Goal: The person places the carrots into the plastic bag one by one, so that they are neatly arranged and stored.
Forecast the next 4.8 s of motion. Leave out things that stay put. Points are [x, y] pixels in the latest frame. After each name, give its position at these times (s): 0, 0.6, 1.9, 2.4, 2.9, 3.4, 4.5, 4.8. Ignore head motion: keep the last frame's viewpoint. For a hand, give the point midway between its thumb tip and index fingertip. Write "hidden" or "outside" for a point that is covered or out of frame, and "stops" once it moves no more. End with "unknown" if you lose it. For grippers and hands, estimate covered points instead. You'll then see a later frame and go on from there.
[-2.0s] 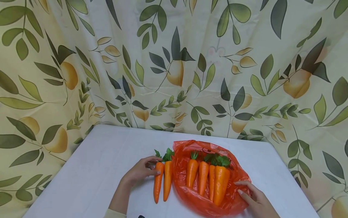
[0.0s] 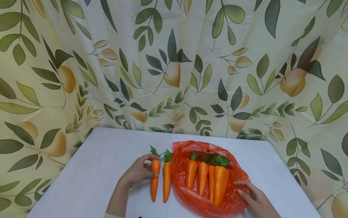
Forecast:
reddish-orange carrot with green leaves: [154, 178] [156, 169] [166, 160] [173, 161] [180, 163] [186, 166] [201, 173] [203, 175]
left hand: [165, 167] [167, 157] [176, 148] [182, 149] [190, 151] [196, 153] [211, 161] [214, 163]

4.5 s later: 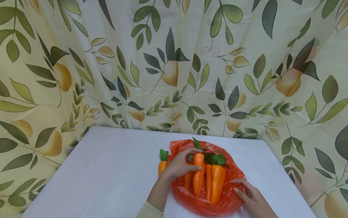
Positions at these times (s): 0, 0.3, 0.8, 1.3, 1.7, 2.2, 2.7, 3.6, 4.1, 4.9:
reddish-orange carrot with green leaves: [198, 172] [200, 174] [205, 180] stops
yellow-orange carrot with green leaves: [162, 170] [162, 170] [162, 170] [162, 170] [162, 170] [162, 170] [162, 170] [162, 170] [162, 170] [162, 180]
left hand: [208, 160] [211, 162] [216, 169] [215, 172] [215, 171] [214, 170] [212, 168] [201, 160] [191, 157] [177, 154]

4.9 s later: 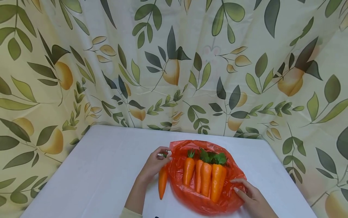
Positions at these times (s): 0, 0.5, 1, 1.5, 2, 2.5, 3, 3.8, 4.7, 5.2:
yellow-orange carrot with green leaves: [163, 179] [157, 177] [163, 178] [163, 178] [163, 178] [157, 176] [157, 175] [157, 162] [167, 155] [175, 157]
left hand: [177, 153] [168, 156] [166, 158] [170, 163] [173, 167] [171, 167] [170, 166] [165, 150] [176, 143] [185, 145]

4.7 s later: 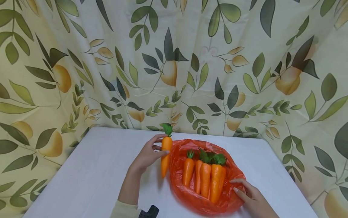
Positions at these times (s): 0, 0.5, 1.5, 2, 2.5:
yellow-orange carrot with green leaves: [166, 156] [174, 158] [192, 165] [196, 171] [196, 175]
left hand: [175, 144] [184, 145] [201, 152] [204, 160] [203, 163]

